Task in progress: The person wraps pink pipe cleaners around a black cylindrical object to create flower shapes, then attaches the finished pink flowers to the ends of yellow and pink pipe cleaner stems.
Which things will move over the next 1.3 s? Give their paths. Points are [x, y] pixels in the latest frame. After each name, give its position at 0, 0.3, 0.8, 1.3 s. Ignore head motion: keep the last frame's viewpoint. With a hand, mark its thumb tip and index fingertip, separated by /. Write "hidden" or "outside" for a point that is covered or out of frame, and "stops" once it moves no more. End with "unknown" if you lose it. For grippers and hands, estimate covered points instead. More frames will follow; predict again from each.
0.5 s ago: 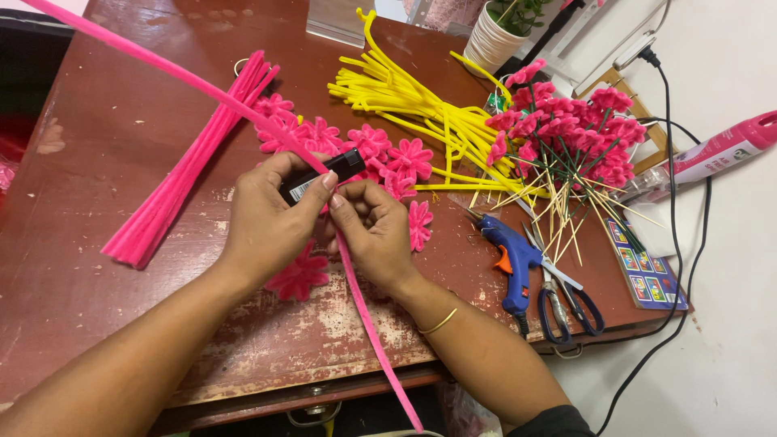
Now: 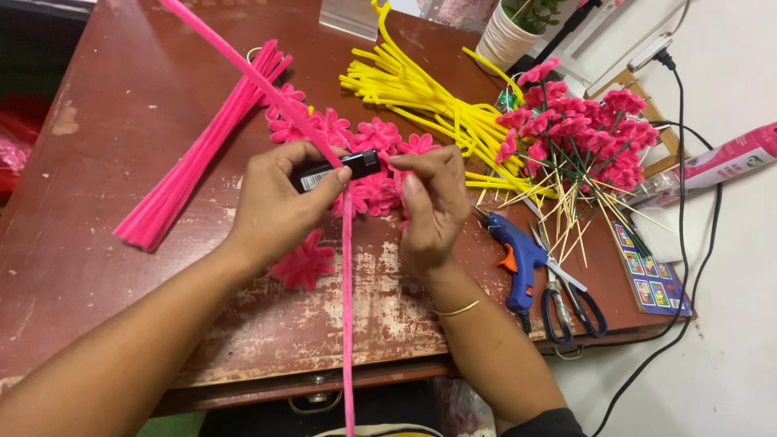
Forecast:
long pink pipe cleaner: [346, 189] [351, 177] [371, 211] [374, 208]
black lighter with barcode label: [338, 172] [341, 184] [362, 218] [365, 215]
left hand: [347, 177]/[348, 167] [359, 188]/[351, 182] [370, 232]/[374, 211] [372, 222]/[378, 203]
right hand: [413, 174]/[390, 158] [313, 240]/[289, 222] [376, 172]/[380, 177] [383, 159]/[385, 166]

